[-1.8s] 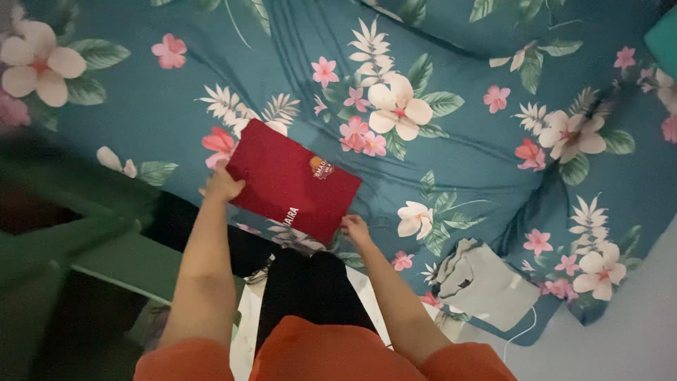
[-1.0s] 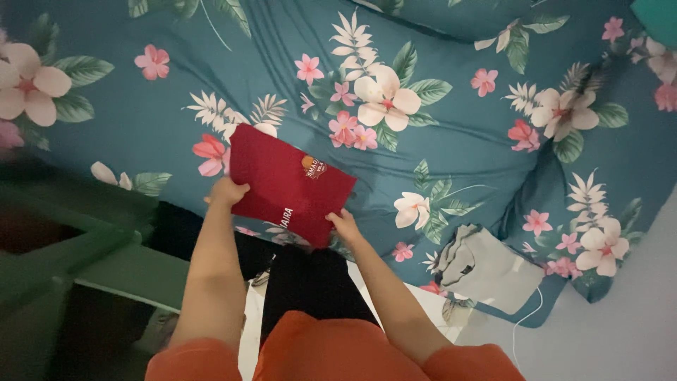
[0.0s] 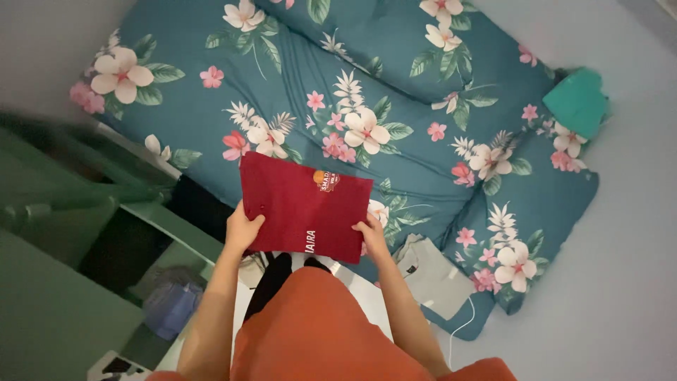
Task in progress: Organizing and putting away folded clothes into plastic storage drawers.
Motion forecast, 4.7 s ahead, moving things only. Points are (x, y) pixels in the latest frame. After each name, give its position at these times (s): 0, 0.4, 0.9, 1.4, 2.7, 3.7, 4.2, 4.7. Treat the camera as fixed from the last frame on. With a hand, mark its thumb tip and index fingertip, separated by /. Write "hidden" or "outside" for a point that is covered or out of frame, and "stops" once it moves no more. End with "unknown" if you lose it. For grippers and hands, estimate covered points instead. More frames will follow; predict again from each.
folded red T-shirt: (305, 207) (295, 213) (190, 262) outside outside outside outside outside
left hand: (262, 216)/(252, 195) (249, 235)/(235, 210) (130, 346)/(94, 311) outside outside outside outside outside
right hand: (355, 226)/(352, 213) (361, 221)/(356, 205) (311, 220)/(313, 212) (67, 332)/(77, 325) outside (22, 311)/(23, 309) (64, 343)/(56, 320) outside

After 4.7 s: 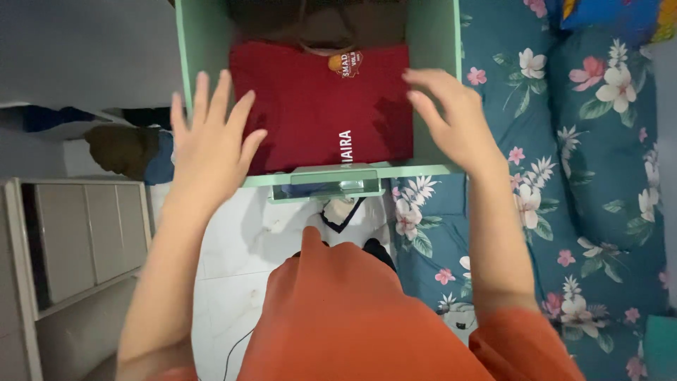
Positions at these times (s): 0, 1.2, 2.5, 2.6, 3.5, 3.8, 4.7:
green plastic drawer: (320, 92) (327, 44) outside (319, 3) hidden hidden hidden
left hand: (262, 134)/(248, 93) (233, 127)/(189, 81) (222, 8)/outside (223, 6)/outside (289, 209)/(279, 180) (284, 231)/(269, 202) (288, 279)/(267, 259)
right hand: (413, 101)/(410, 82) (450, 110)/(467, 83) outside outside (347, 204)/(356, 186) (353, 223)/(363, 203) (347, 262)/(351, 244)

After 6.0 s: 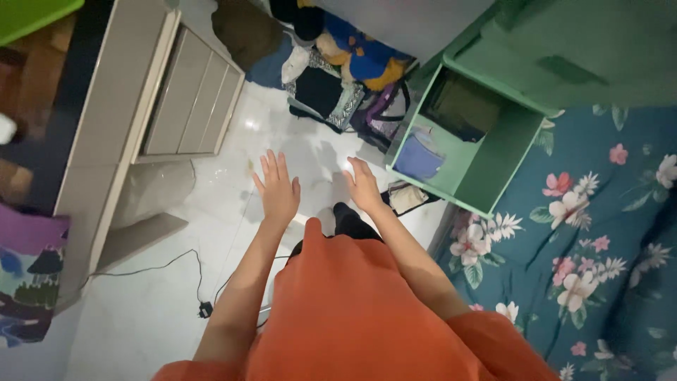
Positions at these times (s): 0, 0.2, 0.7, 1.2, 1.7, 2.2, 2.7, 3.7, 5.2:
folded black garment: (316, 91) (316, 91) (316, 91) (316, 91) (318, 94) (315, 99) (325, 101) (369, 141) (453, 173)
left hand: (296, 181)/(281, 154) (296, 161)/(278, 136) (299, 138)/(286, 113) (290, 125)/(277, 107) (288, 123)/(278, 107) (290, 125)/(283, 114) (295, 121)/(291, 118) (346, 137)/(346, 117) (447, 161)/(443, 143)
right hand: (346, 172)/(349, 157) (345, 153)/(349, 140) (340, 128)/(346, 122) (335, 114)/(336, 110) (329, 102)/(342, 102) (325, 102)/(330, 101) (334, 105)/(335, 91) (399, 142)/(400, 132) (482, 180)/(486, 173)

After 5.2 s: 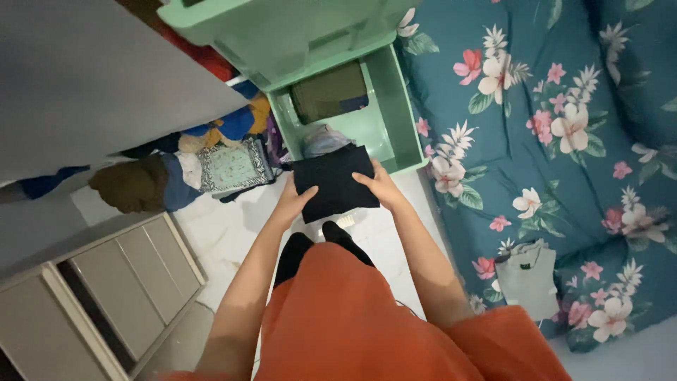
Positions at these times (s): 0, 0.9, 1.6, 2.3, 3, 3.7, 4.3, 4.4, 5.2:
folded black garment: (334, 183) (321, 96) (327, 83) (323, 97) stops
left hand: (314, 188)/(303, 171) (302, 96)/(288, 90) (318, 97)/(294, 81) (309, 136)/(313, 124) (287, 177)/(275, 147) (185, 263)/(150, 250) (114, 312)/(80, 300) (117, 309)/(82, 297) (207, 209)/(192, 202)
right hand: (354, 175)/(358, 160) (345, 94)/(345, 74) (348, 86)/(356, 60) (351, 128)/(354, 122) (329, 144)/(335, 135) (242, 210)/(248, 198) (207, 247)/(211, 231) (213, 245)/(217, 229) (253, 186)/(257, 178)

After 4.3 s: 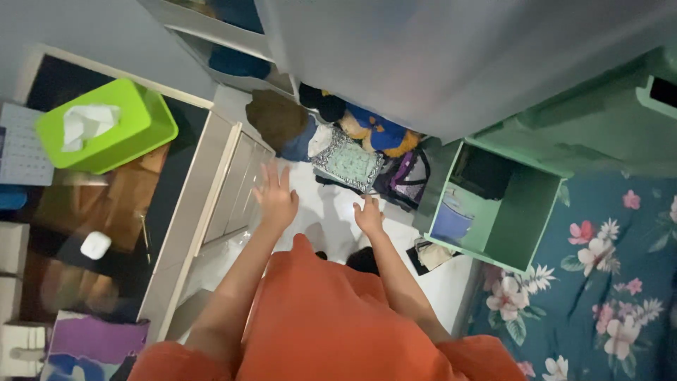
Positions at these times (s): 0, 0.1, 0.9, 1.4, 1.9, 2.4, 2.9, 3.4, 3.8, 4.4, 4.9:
mint green patterned shorts: (348, 161) (348, 161) (348, 161) (348, 158) (346, 159) (356, 159) (368, 195) (407, 230) (408, 262) (417, 250) (451, 259)
left hand: (294, 195)/(288, 168) (295, 194)/(288, 167) (337, 176)/(329, 163) (339, 175)/(330, 167) (332, 176)/(325, 177) (335, 184)/(341, 189) (350, 160)/(371, 168) (395, 215)/(399, 208) (406, 243)/(416, 238) (428, 230)/(421, 231) (452, 243)/(452, 240)
right hand: (354, 204)/(363, 196) (357, 206)/(365, 198) (362, 187)/(368, 184) (353, 170)/(363, 169) (357, 166)/(358, 167) (365, 171)/(366, 168) (401, 219)/(400, 203) (452, 269)/(445, 244) (468, 276)/(441, 257) (460, 282)/(464, 274) (507, 292)/(504, 279)

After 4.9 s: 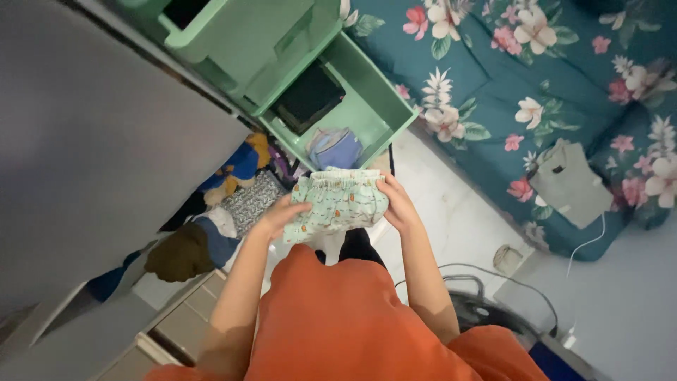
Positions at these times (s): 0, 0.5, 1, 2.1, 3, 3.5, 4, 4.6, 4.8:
mint green patterned shorts: (336, 203) (363, 144) (344, 145) (312, 106) (302, 89) (303, 96) stops
left hand: (311, 206)/(316, 197) (341, 150)/(339, 146) (326, 150)/(324, 146) (295, 109)/(295, 106) (287, 93)/(271, 86) (303, 121)/(290, 98) (301, 152)/(281, 130) (277, 223)/(248, 213) (264, 254)/(231, 247)
right hand: (378, 181)/(370, 173) (403, 120)/(386, 117) (367, 127)/(367, 122) (326, 87)/(323, 80) (312, 78)/(306, 63) (323, 104)/(332, 81) (317, 130)/(315, 112) (309, 192)/(303, 174) (305, 210)/(300, 193)

